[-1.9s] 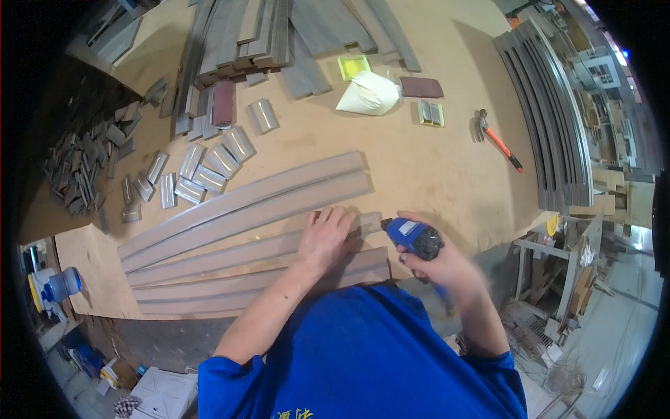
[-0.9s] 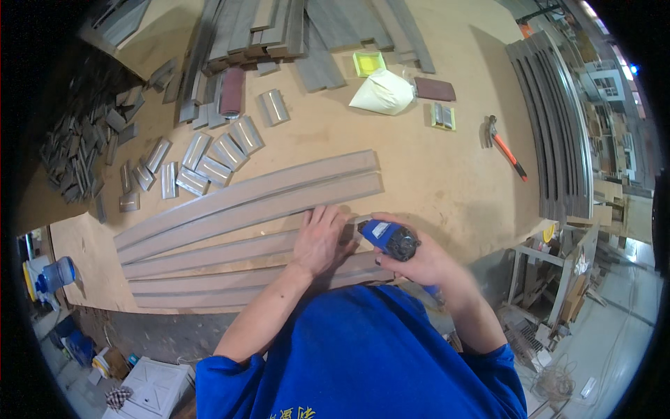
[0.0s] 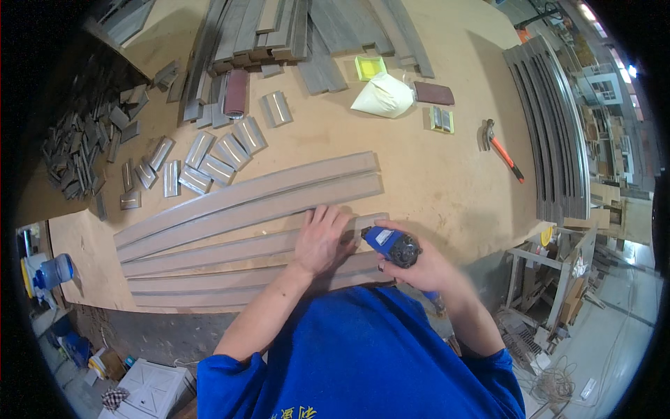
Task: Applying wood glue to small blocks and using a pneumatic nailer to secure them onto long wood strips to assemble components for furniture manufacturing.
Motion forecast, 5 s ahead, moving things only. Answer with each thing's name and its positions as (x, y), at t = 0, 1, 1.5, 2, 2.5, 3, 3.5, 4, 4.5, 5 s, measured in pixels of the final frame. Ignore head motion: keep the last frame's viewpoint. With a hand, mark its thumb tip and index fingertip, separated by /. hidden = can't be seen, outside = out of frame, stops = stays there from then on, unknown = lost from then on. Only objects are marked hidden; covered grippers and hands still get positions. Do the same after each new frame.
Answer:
blue pneumatic nailer: (393, 246) (425, 209) (448, 201) stops
long wood strip: (254, 247) (255, 247) (246, 235) (261, 228) stops
long wood strip: (249, 279) (249, 279) (249, 279) (249, 279) (249, 279) (249, 279) (266, 266) (253, 256) (260, 260) (261, 259)
small glued wood block: (276, 109) (276, 109) (276, 109) (276, 109) (272, 114) (379, 242) (415, 232) (378, 238) hidden hidden
left hand: (350, 244)/(349, 219) (342, 246)/(342, 216) (301, 235)/(309, 215) (263, 188)/(273, 164) (255, 116)/(276, 103) (356, 256)/(369, 229) (342, 260)/(349, 231) (331, 251)/(332, 225) (343, 253)/(346, 228) (343, 253)/(346, 229)
right hand: (381, 267)/(378, 228) (411, 226)/(426, 186) (373, 227)/(380, 207) (383, 218)/(386, 200) (379, 217)/(385, 200) (378, 258)/(381, 230) (414, 250)/(423, 230) (384, 250)/(386, 226) (377, 251)/(376, 227) (378, 250)/(375, 227)

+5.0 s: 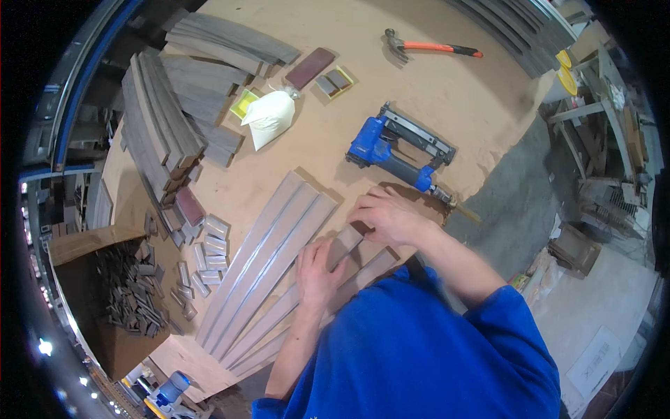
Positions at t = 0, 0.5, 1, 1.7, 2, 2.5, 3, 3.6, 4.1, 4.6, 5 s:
blue pneumatic nailer: (400, 149) (400, 149) (400, 149) (393, 149) (401, 205) (382, 224) (387, 233) (388, 233) (371, 241) (363, 240) (375, 249)
left hand: (343, 260)/(330, 240) (342, 261)/(329, 242) (343, 261)/(329, 241) (349, 257)/(335, 236) (354, 255)/(338, 237) (357, 256)/(342, 235) (357, 254)/(341, 231) (352, 254)/(340, 232) (350, 257)/(334, 240) stops
right hand: (372, 238)/(353, 222) (369, 253)/(362, 234) (367, 253)/(364, 234) (386, 169)/(370, 124) (406, 220)/(378, 179) (381, 245)/(362, 216) (385, 258)/(368, 225) (387, 258)/(370, 224) (368, 268)/(350, 234) (359, 268)/(341, 235) (372, 277)/(351, 244)

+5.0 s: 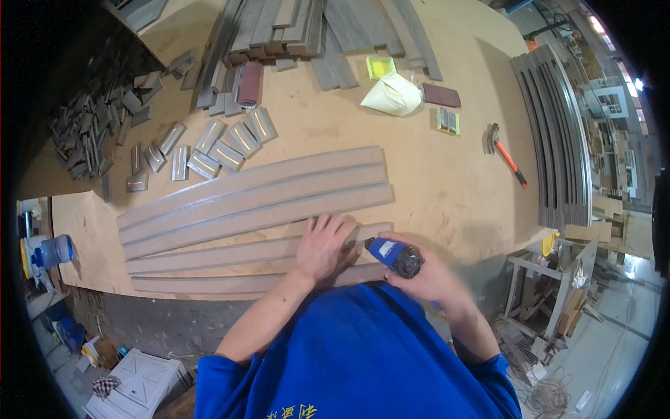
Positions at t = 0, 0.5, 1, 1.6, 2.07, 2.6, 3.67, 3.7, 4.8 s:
blue pneumatic nailer: (395, 257) (406, 245) (449, 204) stops
long wood strip: (259, 250) (259, 250) (258, 239) (268, 229) stops
long wood strip: (256, 283) (256, 283) (256, 283) (256, 283) (256, 283) (256, 283) (252, 262) (252, 262) (246, 262)
small glued wood block: (261, 125) (261, 125) (261, 125) (259, 125) (335, 166) (409, 243) hidden hidden hidden
left hand: (353, 250)/(353, 227) (348, 250)/(351, 226) (316, 243)/(321, 223) (252, 143)/(251, 108) (329, 191)/(323, 136) (398, 263)/(396, 221) (348, 262)/(353, 238) (348, 261)/(352, 238) (340, 260)/(347, 235)
right hand: (387, 277)/(381, 239) (398, 265)/(399, 223) (413, 220)/(428, 194) (401, 244)/(413, 222) (394, 243)/(408, 216) (405, 266)/(426, 238) (379, 257)/(380, 236) stops

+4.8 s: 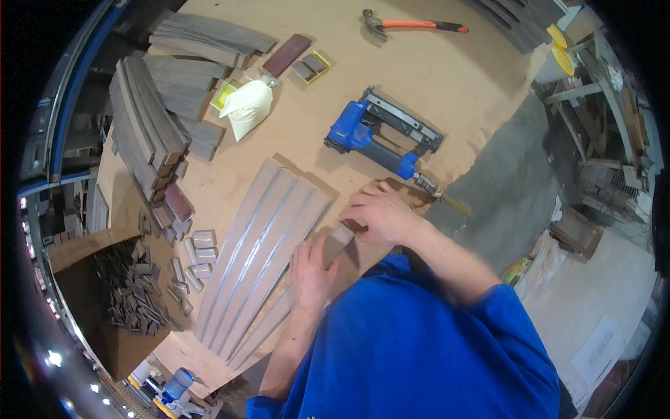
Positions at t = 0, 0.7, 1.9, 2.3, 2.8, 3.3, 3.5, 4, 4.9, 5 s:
blue pneumatic nailer: (384, 133) (384, 133) (379, 126) (399, 174) (372, 221) (379, 230) (380, 235) (382, 230) (352, 246) (354, 243)
left hand: (337, 259)/(323, 238) (334, 261)/(320, 240) (342, 255)/(326, 235) (346, 254)/(332, 233) (351, 252)/(336, 232) (352, 250)/(337, 229) (350, 249)/(336, 229) (347, 249)/(335, 231) (348, 256)/(327, 240) (349, 256)/(327, 239)
right hand: (364, 236)/(344, 220) (366, 256)/(355, 235) (364, 152)/(356, 108) (401, 188)/(369, 148) (370, 247)/(349, 214) (377, 259)/(361, 224) (379, 261)/(362, 228) (380, 261)/(366, 223) (350, 274)/(333, 239) (351, 275)/(339, 239)

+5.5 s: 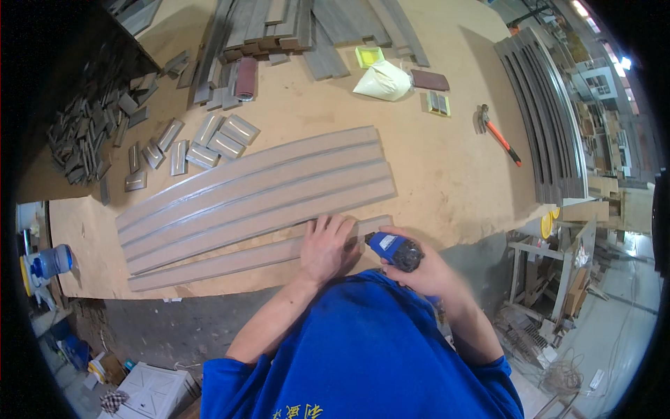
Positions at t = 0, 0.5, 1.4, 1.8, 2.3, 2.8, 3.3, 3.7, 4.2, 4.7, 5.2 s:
blue pneumatic nailer: (395, 250) (439, 202) (456, 195) stops
long wood strip: (254, 199) (254, 199) (254, 199) (254, 199) (254, 199) (231, 239) (242, 265) (260, 265) hidden hidden hidden
long wood strip: (261, 219) (261, 219) (261, 219) (261, 219) (261, 219) (238, 256) (245, 278) (256, 272) hidden hidden hidden
long wood strip: (259, 256) (258, 256) (269, 255) (264, 246) (249, 253) (233, 279) (239, 299) (252, 293) (246, 307) (246, 244) (390, 176)
bundle of long wood strips: (248, 178) (248, 178) (248, 178) (248, 178) (248, 178) (227, 234) (242, 262) (265, 264) (268, 285) (310, 254) (404, 222)
left hand: (357, 247)/(354, 221) (318, 256)/(316, 229) (290, 257)/(288, 239) (275, 255)/(270, 241) (270, 268)/(271, 265) (289, 272)/(305, 275) (285, 295)/(295, 281) (288, 297)/(298, 281) (299, 330)/(298, 310) (342, 339)/(340, 316) (358, 280)/(344, 263)
right hand: (384, 271)/(380, 235) (424, 218)/(434, 184) (394, 221)/(397, 208) (395, 214)/(398, 205) (323, 160)/(322, 137) (290, 219)/(284, 180) (310, 273)/(311, 238) (319, 284)/(323, 251) (323, 326)/(310, 303) (358, 334)/(349, 297) (352, 281)/(378, 247)

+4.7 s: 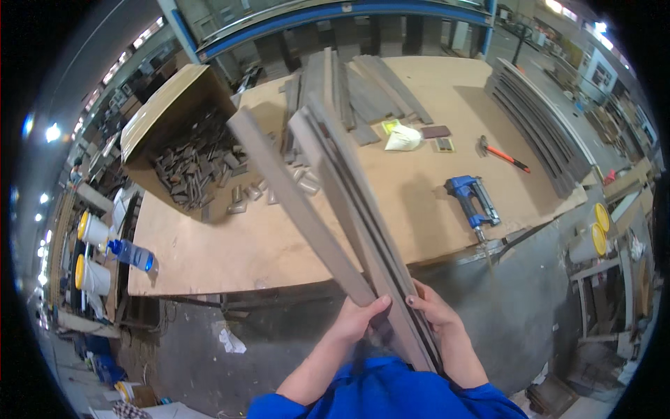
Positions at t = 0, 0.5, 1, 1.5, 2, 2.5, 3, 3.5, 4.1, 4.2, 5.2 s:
long wood strip: hidden hidden hidden (349, 234) (342, 231) (342, 231) (342, 231) (342, 231) (303, 235) (310, 234) (316, 227)
long wood strip: (319, 239) (411, 186) (333, 244) (344, 220) (322, 226) stops
bundle of long wood strips: (363, 241) (423, 207) (343, 259) (357, 247) (354, 245) (342, 256) (330, 257) (327, 254) stops
left hand: (386, 298)/(387, 285) (390, 232)/(384, 234) (306, 258)/(311, 255) (307, 239)/(308, 220) (302, 293)/(307, 272) (291, 317)/(289, 295) (288, 303)/(281, 285) (284, 294)/(278, 279) (227, 272)/(222, 276) (233, 267)/(230, 270) (219, 272)/(217, 271)
right hand: (402, 302)/(396, 280) (391, 246)/(410, 231) (305, 266)/(324, 270) (327, 277)/(327, 282) (320, 273)/(314, 285) (391, 260)/(400, 264) (396, 237)/(395, 211) (401, 232)/(400, 207) (432, 204)/(446, 191) (431, 206)/(437, 201) (427, 211)/(429, 204)

